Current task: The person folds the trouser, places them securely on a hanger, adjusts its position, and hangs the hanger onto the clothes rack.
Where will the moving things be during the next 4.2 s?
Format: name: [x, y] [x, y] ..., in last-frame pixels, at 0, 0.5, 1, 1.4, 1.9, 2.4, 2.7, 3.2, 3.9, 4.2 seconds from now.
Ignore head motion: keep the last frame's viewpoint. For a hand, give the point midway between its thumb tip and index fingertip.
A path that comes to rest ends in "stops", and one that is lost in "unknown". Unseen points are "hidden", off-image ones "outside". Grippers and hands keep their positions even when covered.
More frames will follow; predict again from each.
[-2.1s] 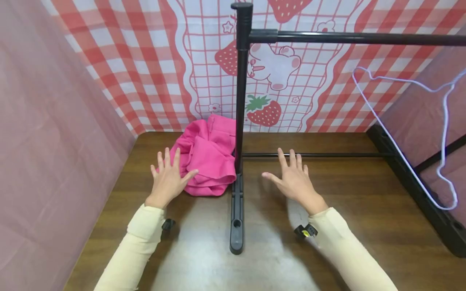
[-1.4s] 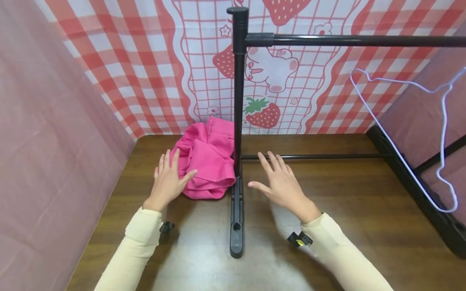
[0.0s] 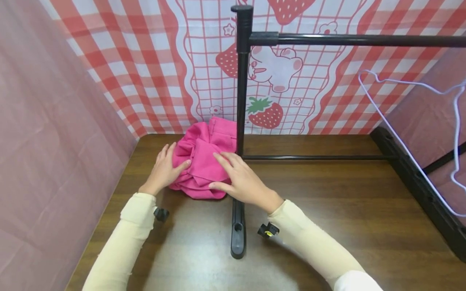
pink trousers: [205, 158] [205, 158] [205, 158] [205, 158] [204, 158] [204, 159] [203, 160] [201, 164] [198, 175] [198, 180]
left hand: [187, 152] [191, 148] [197, 149] [200, 151] [201, 154] [205, 160] [205, 160] [201, 159] [194, 169] [193, 172]
right hand: [216, 169] [210, 161] [215, 154] [218, 152] [218, 151] [219, 155] [218, 155] [214, 156] [212, 165] [210, 170]

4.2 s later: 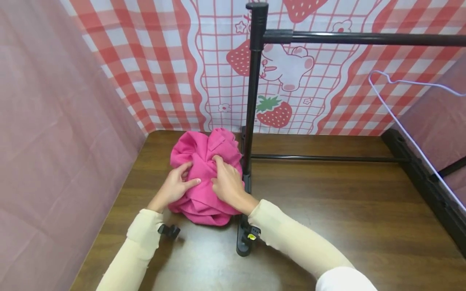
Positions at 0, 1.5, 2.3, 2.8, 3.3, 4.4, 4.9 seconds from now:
pink trousers: [206, 177] [253, 202] [266, 209] [265, 210] [263, 211] stops
left hand: [201, 170] [250, 192] [265, 197] [261, 195] [254, 192] [232, 177] [236, 181]
right hand: [218, 168] [270, 194] [279, 192] [284, 191] [289, 188] [300, 177] [291, 185]

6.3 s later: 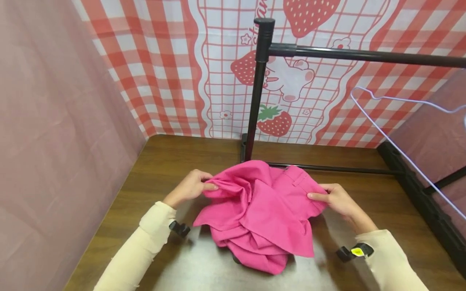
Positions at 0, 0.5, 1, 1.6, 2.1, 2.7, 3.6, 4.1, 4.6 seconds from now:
pink trousers: [262, 213] [267, 210] [281, 219] [290, 223] stops
left hand: [222, 187] [198, 185] [183, 186] [177, 178] [178, 178] [190, 187] [193, 187] [183, 195] [181, 188]
right hand: [312, 194] [344, 199] [378, 207] [395, 219] [378, 197] [342, 176] [323, 183] [347, 191] [358, 195]

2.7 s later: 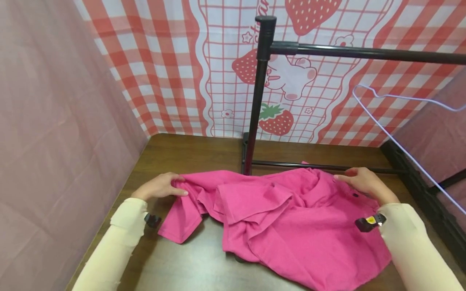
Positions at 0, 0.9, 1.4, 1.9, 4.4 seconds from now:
pink trousers: [291, 222] [291, 223] [292, 222] [294, 222] [305, 219]
left hand: [192, 186] [194, 186] [184, 194] [183, 187] [166, 174]
right hand: [344, 175] [325, 183] [349, 190] [361, 195] [414, 198]

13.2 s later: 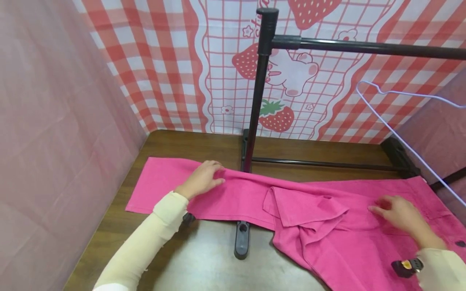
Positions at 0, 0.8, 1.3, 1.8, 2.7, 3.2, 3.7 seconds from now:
left hand: [229, 175] [281, 202] [293, 219] [292, 222] [257, 193] [221, 179] [184, 162]
right hand: [376, 204] [354, 207] stops

